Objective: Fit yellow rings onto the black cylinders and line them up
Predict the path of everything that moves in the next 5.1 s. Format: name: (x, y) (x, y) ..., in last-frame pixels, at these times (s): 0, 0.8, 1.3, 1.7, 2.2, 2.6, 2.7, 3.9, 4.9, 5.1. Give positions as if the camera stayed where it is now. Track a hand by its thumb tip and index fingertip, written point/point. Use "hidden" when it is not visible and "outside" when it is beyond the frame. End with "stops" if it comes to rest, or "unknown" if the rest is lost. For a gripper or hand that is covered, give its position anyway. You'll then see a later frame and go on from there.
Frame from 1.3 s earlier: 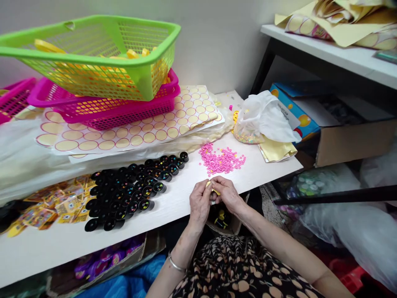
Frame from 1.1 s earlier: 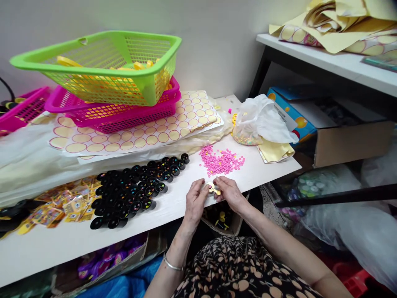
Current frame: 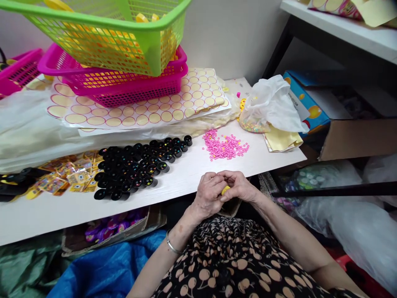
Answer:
yellow ring with tab: (225, 190) (221, 195) (223, 200) (223, 200) (221, 202) (216, 202) (219, 204) hidden hidden hidden
black cylinder: (151, 182) (151, 182) (151, 182) (151, 182) (151, 182) (151, 182) (151, 182) (150, 182) (203, 170) (203, 169)
left hand: (228, 192)/(231, 191) (220, 199)/(226, 193) (227, 204)/(232, 202) (231, 221)/(226, 181) (232, 227)/(225, 183) (224, 209)/(228, 197) (225, 211)/(227, 199) (156, 181)/(149, 180) (207, 173)/(202, 165) (207, 173)/(204, 167)
right hand: (223, 200)/(214, 179) (221, 201)/(213, 187) (222, 209)/(213, 193) (220, 209)/(214, 188) (216, 210)/(213, 188) (215, 209)/(209, 195) (214, 210)/(208, 197) (211, 162)/(210, 165) (213, 167)/(210, 170) (213, 167)/(211, 171)

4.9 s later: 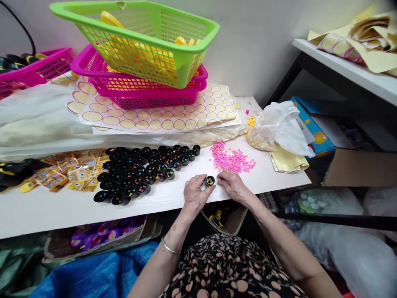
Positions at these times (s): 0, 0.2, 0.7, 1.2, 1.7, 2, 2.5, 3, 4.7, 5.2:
white plastic bag of beads: (277, 129) (277, 129) (277, 129) (277, 129) (280, 129) (283, 134) (279, 131) (279, 131) (285, 138) (286, 139)
pile of yellow rings: (251, 122) (251, 122) (251, 122) (251, 122) (251, 122) (251, 122) (249, 118) (248, 121) (254, 130) (252, 137)
left hand: (213, 186)/(209, 176) (214, 185)/(211, 179) (211, 186)/(210, 180) (209, 184)/(209, 178) (210, 183)/(207, 177) (210, 182)/(207, 176) (209, 183)/(206, 176) (209, 182)/(206, 176) (262, 128)/(259, 124) (255, 136)/(252, 137)
right hand: (220, 180)/(217, 183) (220, 180)/(217, 184) (211, 178)/(210, 184) (209, 181)/(210, 184) (252, 127)/(253, 126) (262, 131)/(264, 132) (245, 132)/(248, 114) (246, 134)/(246, 119) (279, 137)/(274, 140) (288, 138)/(284, 143)

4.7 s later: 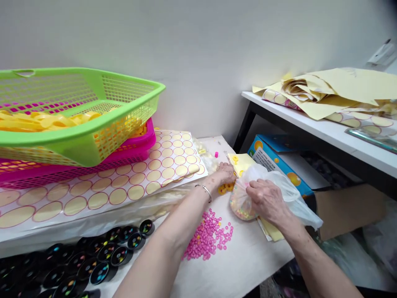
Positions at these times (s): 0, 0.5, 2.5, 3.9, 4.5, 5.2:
black cylinder: hidden (162, 297) (162, 297) (162, 297) (162, 297) outside
yellow ring with tab: hidden hidden hidden (251, 230) (252, 243) outside
white plastic bag of beads: (264, 192) (265, 196) (257, 187) stops
pile of yellow rings: (227, 185) (225, 195) (210, 208) stops
left hand: (236, 178)/(233, 172) (231, 190)/(228, 189) unknown
right hand: (255, 195)/(251, 199) (266, 199)/(264, 206) (253, 210)/(248, 208) (255, 240)/(253, 234) (257, 253)/(255, 245) outside

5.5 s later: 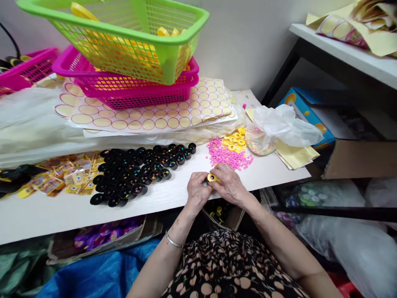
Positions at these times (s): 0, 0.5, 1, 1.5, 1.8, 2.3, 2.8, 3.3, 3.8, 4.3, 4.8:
black cylinder: (207, 181) (210, 183) (211, 183) (214, 185) (213, 185) (215, 184) (214, 185) (212, 183) (217, 190) hidden hidden
yellow ring with tab: (212, 177) (212, 178) (214, 177) (215, 180) (213, 180) (217, 179) (215, 180) (214, 179) (218, 183) (227, 203) (225, 208)
left hand: (209, 185)/(213, 177) (210, 185)/(212, 175) (211, 173)/(213, 176) (212, 173)/(214, 176) (212, 172)/(214, 176) (213, 173)/(215, 175) (214, 172)/(215, 176) (212, 172)/(214, 175) (220, 189)/(223, 184) (231, 207)/(233, 204) (229, 211)/(230, 209)
right hand: (213, 182)/(211, 180) (212, 182)/(209, 177) (216, 171)/(214, 174) (213, 171)/(212, 178) (213, 169)/(212, 177) (221, 184)/(219, 179) (215, 171)/(216, 178) (216, 172)/(215, 179) (222, 197)/(219, 183) (224, 215)/(218, 195) (221, 220)/(214, 199)

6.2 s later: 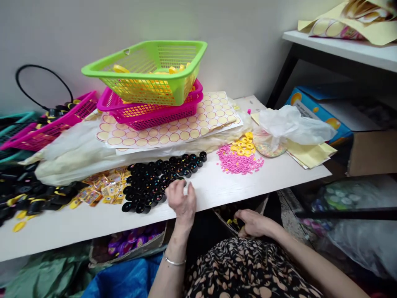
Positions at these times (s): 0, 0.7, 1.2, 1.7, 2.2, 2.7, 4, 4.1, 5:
black cylinder: hidden (208, 183) (222, 180) (223, 180) (223, 182) (222, 182) (216, 181) (217, 180) (222, 179)
left hand: (192, 186)/(189, 181) (210, 185)/(207, 180) (227, 183)/(224, 175) (228, 184)/(227, 177) (226, 185)/(227, 178) (226, 185)/(227, 178) (222, 182)/(221, 178) (221, 181)/(221, 177) (226, 181)/(222, 174)
right hand: (241, 237)/(235, 224) (247, 172)/(244, 173) (241, 170)/(242, 174) (229, 179)/(227, 184) (227, 182)/(227, 186) (227, 182)/(224, 183) (223, 178)/(221, 181) (222, 177)/(219, 180) (244, 180)/(242, 183)

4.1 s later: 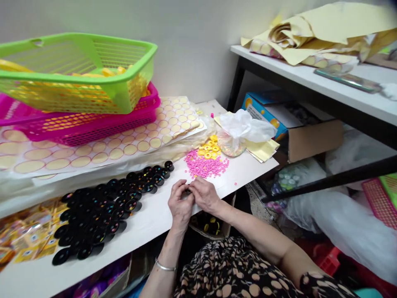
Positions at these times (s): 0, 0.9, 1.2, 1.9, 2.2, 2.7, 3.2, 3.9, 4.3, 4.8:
right hand: (192, 187)/(189, 191) (214, 185)/(212, 189) (235, 185)/(232, 184) (212, 188)/(210, 192) (212, 187)/(210, 190) (212, 186)/(212, 188) (211, 186)/(209, 188) (195, 189)/(195, 193) (196, 189)/(196, 194) (207, 156)/(209, 153)

